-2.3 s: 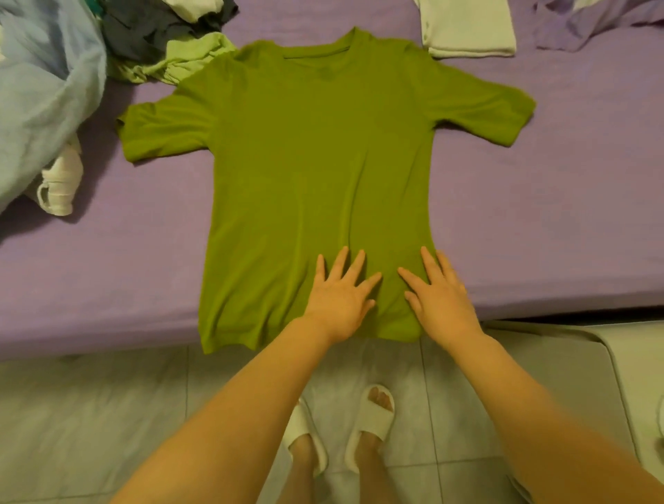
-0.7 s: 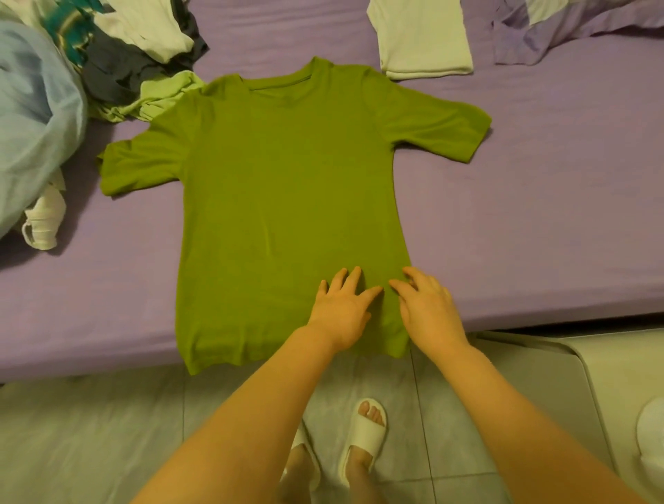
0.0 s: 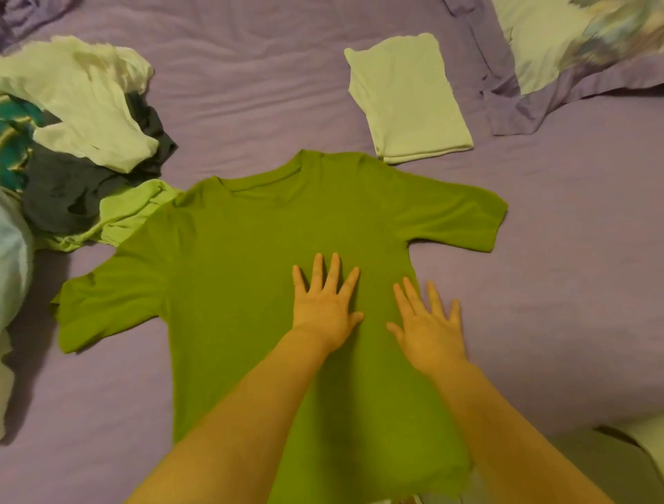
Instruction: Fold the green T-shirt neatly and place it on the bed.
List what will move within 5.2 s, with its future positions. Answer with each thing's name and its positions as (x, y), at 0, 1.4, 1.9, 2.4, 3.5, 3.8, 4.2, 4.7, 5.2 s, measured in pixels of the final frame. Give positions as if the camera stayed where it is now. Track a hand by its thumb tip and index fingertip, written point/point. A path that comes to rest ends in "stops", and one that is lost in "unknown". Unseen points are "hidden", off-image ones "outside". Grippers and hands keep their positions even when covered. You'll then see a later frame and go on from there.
olive green T-shirt: (301, 317) (291, 269) (282, 272) (286, 278) (295, 288) (275, 298) (268, 281) (219, 286) (275, 295)
left hand: (365, 309)/(356, 262) (389, 213)/(372, 190) (336, 210)/(336, 211) (331, 201)/(310, 203) (280, 245)/(265, 213) (192, 270)/(171, 244) (87, 288)/(72, 257) (76, 208)/(121, 234) (181, 253)/(189, 230)
right hand: (387, 318)/(395, 280) (432, 189)/(445, 186) (373, 204)/(369, 182) (359, 219)/(374, 187) (298, 236)/(309, 216) (255, 238)/(278, 215) (143, 296)/(150, 263) (106, 243)/(130, 229) (219, 232)/(222, 190)

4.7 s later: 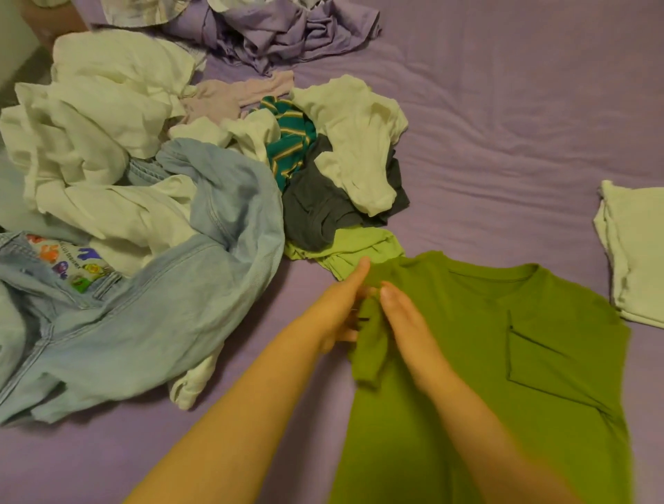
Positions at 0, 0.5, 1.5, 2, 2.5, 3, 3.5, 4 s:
olive green T-shirt: (488, 405) (484, 409) (491, 423) (485, 462) (486, 475) (494, 492) (502, 488) (498, 480)
left hand: (373, 261)/(389, 294) (404, 319)/(412, 297) (415, 365)/(399, 326) outside outside outside outside outside
right hand: (373, 296)/(377, 281) (440, 314)/(456, 274) (433, 370)/(439, 323) outside outside outside outside outside

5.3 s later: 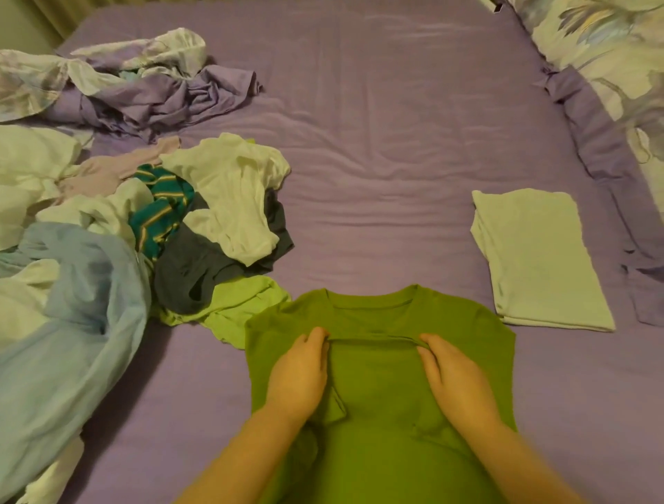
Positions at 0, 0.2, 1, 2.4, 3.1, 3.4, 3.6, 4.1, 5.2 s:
olive green T-shirt: (382, 410) (376, 396) (391, 396) (388, 382) (368, 388) (364, 389) (368, 390) (389, 405) (427, 390)
left hand: (325, 336)/(322, 336) (328, 291)/(325, 291) (405, 395)/(406, 367) (292, 343)/(285, 313) (261, 368)/(256, 334) (255, 402)/(238, 367) (260, 422)/(248, 397) (310, 418)/(298, 398) (369, 317)/(367, 302)
right hand: (419, 348)/(418, 337) (412, 303)/(411, 292) (487, 333)/(482, 327) (315, 366)/(314, 331) (267, 346)/(259, 318) (252, 346)/(226, 323) (255, 343)/(243, 326) (320, 322)/(308, 315) (397, 419)/(413, 402)

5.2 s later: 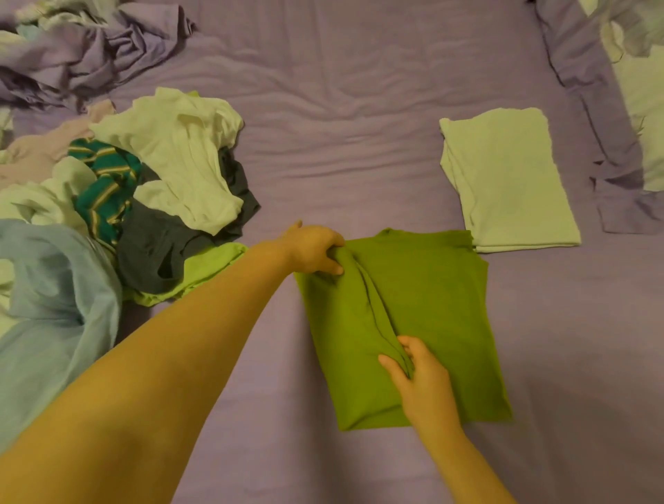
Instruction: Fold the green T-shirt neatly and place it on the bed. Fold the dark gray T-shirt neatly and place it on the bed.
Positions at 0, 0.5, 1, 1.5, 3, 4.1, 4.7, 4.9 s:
olive green T-shirt: (405, 327) (424, 335) (423, 333) (425, 321) (507, 187) hidden (506, 169) (506, 169)
dark gray T-shirt: (158, 249) (158, 249) (158, 249) (158, 249) (158, 249) (151, 234) (136, 230) (136, 221)
light lime green garment: (207, 266) (207, 266) (207, 266) (207, 266) (207, 266) (207, 266) (169, 268) (161, 269)
left hand: (342, 269)/(340, 254) (471, 259)/(466, 244) (433, 282)/(393, 236) (388, 305)/(374, 279) (473, 213)/(453, 192) (166, 267)/(168, 245) (163, 271)/(166, 238) (120, 262)/(132, 241)
right hand: (379, 357)/(393, 340) (474, 374)/(490, 348) (461, 337)/(489, 306) (461, 305)/(460, 272) (547, 191)/(559, 165) (210, 246)/(216, 224) (196, 230)/(198, 230) (212, 241)/(215, 241)

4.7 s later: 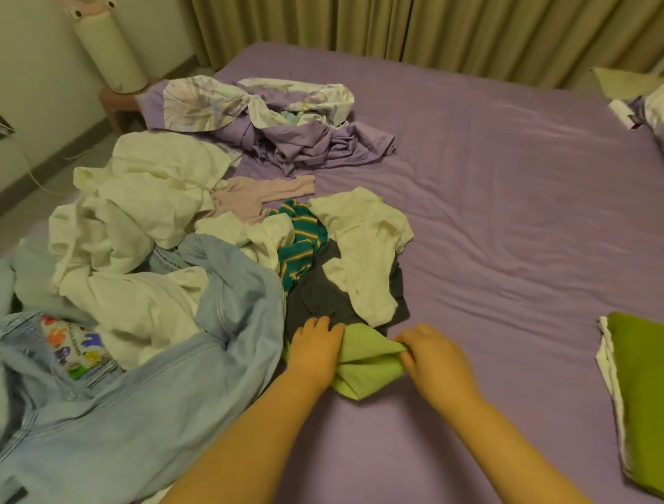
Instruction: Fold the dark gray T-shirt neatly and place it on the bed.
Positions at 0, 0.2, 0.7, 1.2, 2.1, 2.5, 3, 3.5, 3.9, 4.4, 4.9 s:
dark gray T-shirt: (316, 296) (323, 290) (436, 256) hidden hidden hidden hidden hidden hidden hidden hidden
light lime green garment: (365, 361) (361, 359) (336, 352) stops
left hand: (329, 345)/(339, 315) (306, 324)/(315, 307) outside unknown
right hand: (399, 338)/(390, 334) (412, 355)/(405, 352) (509, 229)/(532, 158) unknown

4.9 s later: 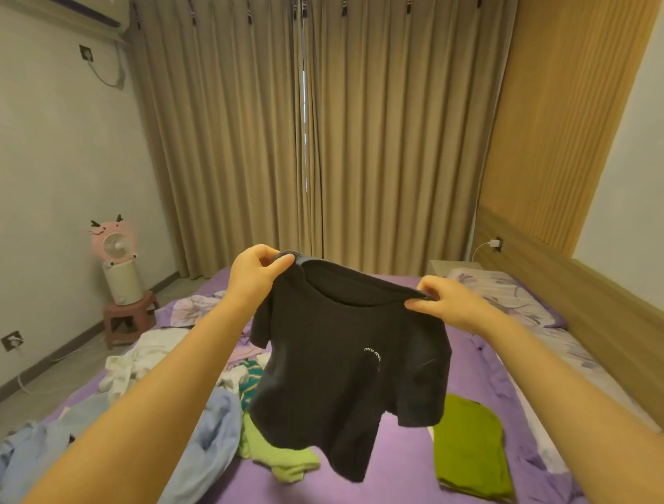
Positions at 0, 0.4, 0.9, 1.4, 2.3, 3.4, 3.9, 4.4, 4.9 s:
dark gray T-shirt: (342, 364) (358, 379) (377, 444) (349, 503) outside outside outside outside outside
left hand: (289, 254)/(286, 256) (292, 303)/(290, 303) (292, 343)/(284, 348) (275, 401)/(276, 404) (308, 477)/(305, 485) outside/(340, 484) (288, 478)/(281, 473) (290, 483)/(296, 469) outside/(296, 497)
right hand: (404, 303)/(415, 304) (428, 328)/(424, 324) (446, 344)/(442, 338) (462, 425)/(458, 411) (408, 482)/(408, 486) outside/(358, 485) (319, 483)/(320, 463) (302, 471)/(300, 468) (308, 499)/(308, 497)

